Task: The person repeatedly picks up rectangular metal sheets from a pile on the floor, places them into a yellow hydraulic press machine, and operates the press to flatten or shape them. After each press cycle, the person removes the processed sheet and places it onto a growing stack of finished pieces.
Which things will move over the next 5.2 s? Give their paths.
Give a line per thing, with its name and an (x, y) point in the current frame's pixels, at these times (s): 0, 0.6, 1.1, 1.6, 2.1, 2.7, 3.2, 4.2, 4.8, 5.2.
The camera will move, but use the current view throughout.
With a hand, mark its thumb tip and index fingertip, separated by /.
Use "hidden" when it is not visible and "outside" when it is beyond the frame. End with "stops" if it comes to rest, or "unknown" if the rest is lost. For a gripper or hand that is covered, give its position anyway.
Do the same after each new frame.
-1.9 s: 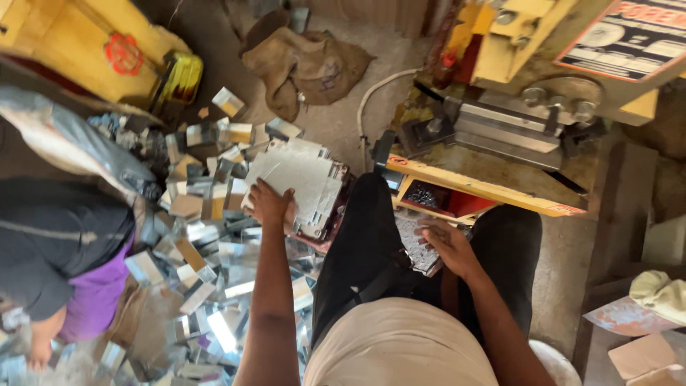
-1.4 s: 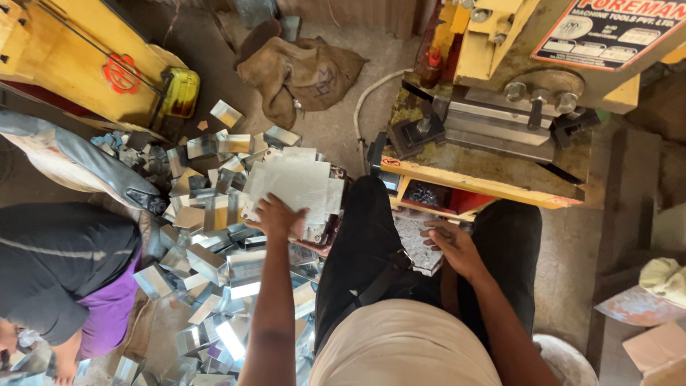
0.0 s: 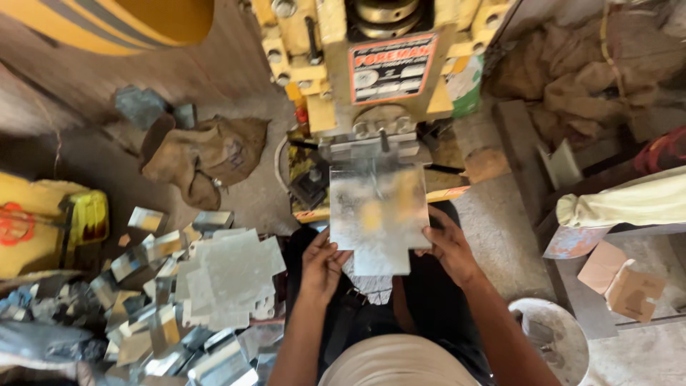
notched galvanized metal sheet: (378, 217) (382, 189) (382, 176) (403, 182) (382, 192) (377, 181) (377, 176) (374, 175) (381, 156) (391, 196)
left hand: (335, 245)/(336, 227) (344, 215)/(350, 208) (319, 206)/(341, 204) (348, 224)/(372, 207) (351, 218)/(353, 206) (331, 213)/(339, 208) (326, 202)/(365, 222) (360, 230)/(370, 219) (379, 177)/(385, 192) (321, 191)/(356, 191)
right hand: (426, 230)/(420, 209) (430, 197)/(429, 182) (454, 176)/(420, 184) (437, 206)/(426, 191) (427, 217)/(437, 193) (434, 187)/(422, 189) (428, 161)/(407, 165) (392, 203)/(388, 205) (436, 189)/(403, 197) (431, 182)/(429, 161)

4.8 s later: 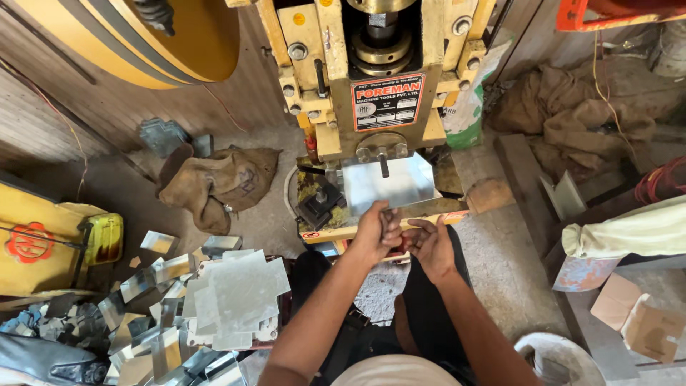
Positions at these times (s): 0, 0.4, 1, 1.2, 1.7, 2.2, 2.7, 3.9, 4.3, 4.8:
notched galvanized metal sheet: (388, 182) (395, 220) (379, 188) (380, 186) (375, 192) (352, 241) outside stops
notched galvanized metal sheet: (240, 294) (240, 294) (240, 294) (240, 294) (240, 294) (240, 294) (240, 294) (235, 299) (216, 286) (363, 258)
left hand: (386, 203)/(392, 217) (330, 213)/(364, 215) (355, 212)/(339, 190) (354, 211)/(336, 196) (374, 225)/(338, 192) (353, 292)/(344, 278) (301, 279)/(290, 271) (280, 293)/(275, 281) (238, 279)/(237, 271) (375, 316)/(377, 308)
right hand: (443, 216)/(411, 223) (437, 209)/(436, 189) (404, 209)/(422, 183) (406, 207)/(426, 183) (407, 202)/(417, 181) (415, 224)/(416, 215) (303, 313)/(301, 325) (343, 284)/(336, 285) (383, 279)/(375, 282) (446, 251)/(407, 247)

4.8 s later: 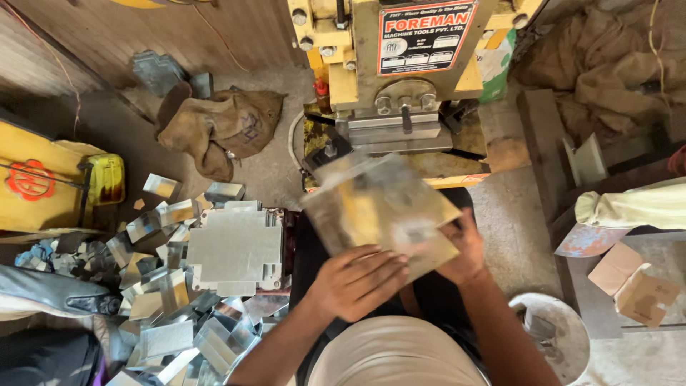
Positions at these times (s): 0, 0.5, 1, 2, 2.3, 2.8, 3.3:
notched galvanized metal sheet: (381, 218) (407, 182) (400, 178) (403, 180) (403, 176) (402, 171) (412, 149)
left hand: (393, 277)/(396, 269) (349, 220)/(346, 204) (359, 195)/(364, 189) (387, 211)/(392, 200) (372, 187)/(373, 184) (362, 200)/(364, 194) (337, 182)/(366, 184)
right hand: (464, 213)/(422, 208) (456, 203)/(442, 189) (453, 191)/(451, 173) (415, 273)/(399, 263) (458, 195)/(467, 174) (453, 193)/(450, 177) (483, 169)/(457, 169)

